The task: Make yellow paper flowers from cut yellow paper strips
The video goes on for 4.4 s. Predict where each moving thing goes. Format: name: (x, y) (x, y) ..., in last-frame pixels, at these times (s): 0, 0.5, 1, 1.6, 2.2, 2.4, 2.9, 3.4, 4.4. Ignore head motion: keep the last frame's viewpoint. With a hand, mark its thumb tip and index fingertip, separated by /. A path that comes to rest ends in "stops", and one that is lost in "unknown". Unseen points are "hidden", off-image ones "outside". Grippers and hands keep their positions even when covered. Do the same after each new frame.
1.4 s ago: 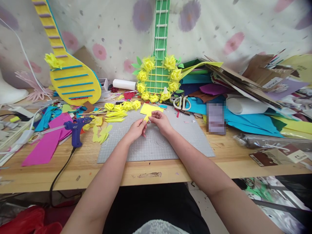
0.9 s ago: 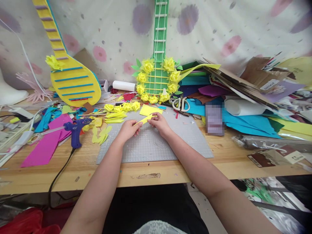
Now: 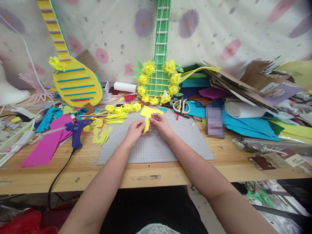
left hand: (148, 123)/(148, 124) (142, 120)/(142, 119) (147, 123)/(145, 123) (145, 120)/(143, 120) (145, 119)/(144, 122) (145, 119)/(144, 122) (146, 121)/(145, 121) (147, 121)/(147, 122) (150, 124)/(150, 127)

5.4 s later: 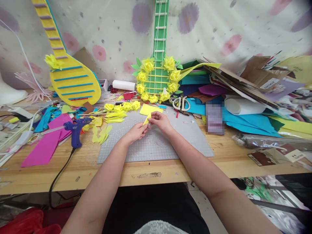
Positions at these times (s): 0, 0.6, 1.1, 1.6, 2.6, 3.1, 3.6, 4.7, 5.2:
yellow paper strip bundle: (147, 120) (146, 121) (149, 125) (146, 128) (156, 121) (140, 114) (133, 118) stops
yellow paper strip bundle: hidden hidden hidden hidden hidden hidden hidden (147, 117) (155, 116)
left hand: (150, 124)/(150, 129) (150, 122)/(151, 128) (152, 124)/(154, 130) (151, 125)/(154, 130) (148, 122)/(143, 132) (139, 120)/(135, 116) (132, 119)/(127, 116) (146, 117)/(145, 118) (122, 117)/(121, 115)

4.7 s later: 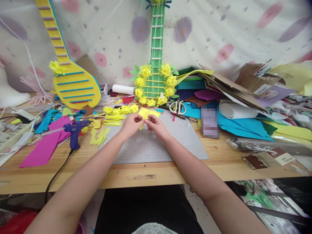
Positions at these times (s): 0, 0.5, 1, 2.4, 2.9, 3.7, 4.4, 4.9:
yellow paper strip bundle: (144, 120) (152, 119) (153, 121) (144, 127) (142, 127) (141, 129) (145, 126) (146, 124)
left hand: (144, 120)/(142, 121) (121, 120)/(119, 118) (120, 114)/(117, 113) (141, 121)/(138, 120) (140, 120)/(137, 120) (144, 122)/(139, 120) (147, 123)/(148, 127) (149, 130)/(150, 131)
right hand: (144, 120)/(146, 118) (153, 116)/(157, 117) (151, 117)/(152, 116) unknown

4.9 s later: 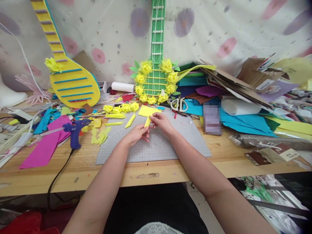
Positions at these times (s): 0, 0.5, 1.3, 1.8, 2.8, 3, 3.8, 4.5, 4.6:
yellow paper strip bundle: (147, 122) (146, 122) (151, 122) (148, 122) (132, 117) (131, 119) stops
yellow paper strip bundle: hidden hidden hidden hidden hidden hidden (116, 116) (119, 104) (120, 106)
left hand: (150, 128)/(152, 129) (150, 126)/(151, 128) (152, 128)/(152, 132) (151, 125)/(152, 134) (132, 119)/(128, 118) (128, 120)/(124, 119) (113, 117)/(113, 115) (119, 107)/(117, 107) (121, 106)/(119, 105)
right hand: (149, 116)/(152, 118) (147, 118)/(152, 121) (153, 113)/(154, 116) (150, 116)/(158, 120) (147, 116)/(149, 117) stops

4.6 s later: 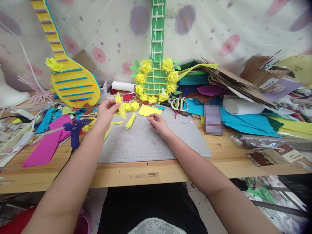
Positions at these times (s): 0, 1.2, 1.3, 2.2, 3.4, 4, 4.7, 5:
yellow paper strip bundle: (120, 106) (141, 120) (140, 120) (144, 121) (141, 118) (143, 120) (146, 116) (144, 118)
left hand: (121, 105)/(119, 105) (140, 116)/(142, 115) (143, 119)/(143, 115) (144, 120)/(145, 117) (130, 114)/(139, 115) (138, 117)/(140, 116) (140, 120)/(141, 118) (142, 121)/(142, 119)
right hand: (146, 117)/(148, 118) (145, 123)/(145, 118) (144, 124)/(144, 119) (147, 121)/(151, 114) (145, 125)/(144, 116) (144, 124)/(143, 117) (151, 116)/(148, 115) (151, 116)/(150, 117)

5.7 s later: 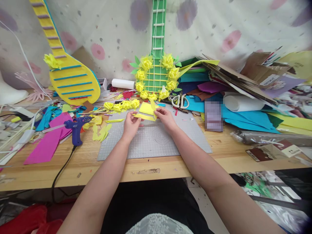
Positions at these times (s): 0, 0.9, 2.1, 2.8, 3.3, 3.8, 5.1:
yellow paper strip bundle: (145, 116) (146, 116) (145, 121) (143, 123) (147, 117) (145, 117) (143, 119)
left hand: (142, 118)/(138, 113) (143, 117)/(137, 112) (145, 119)/(140, 116) (146, 120)/(141, 116) (150, 120)/(150, 124) (149, 119)/(149, 124) (144, 115)/(143, 114)
right hand: (154, 112)/(155, 112) (150, 115)/(152, 115) (146, 121)/(147, 121) (145, 117)/(147, 117) (148, 113)/(151, 115) (147, 115)/(149, 118) (145, 117)/(148, 119)

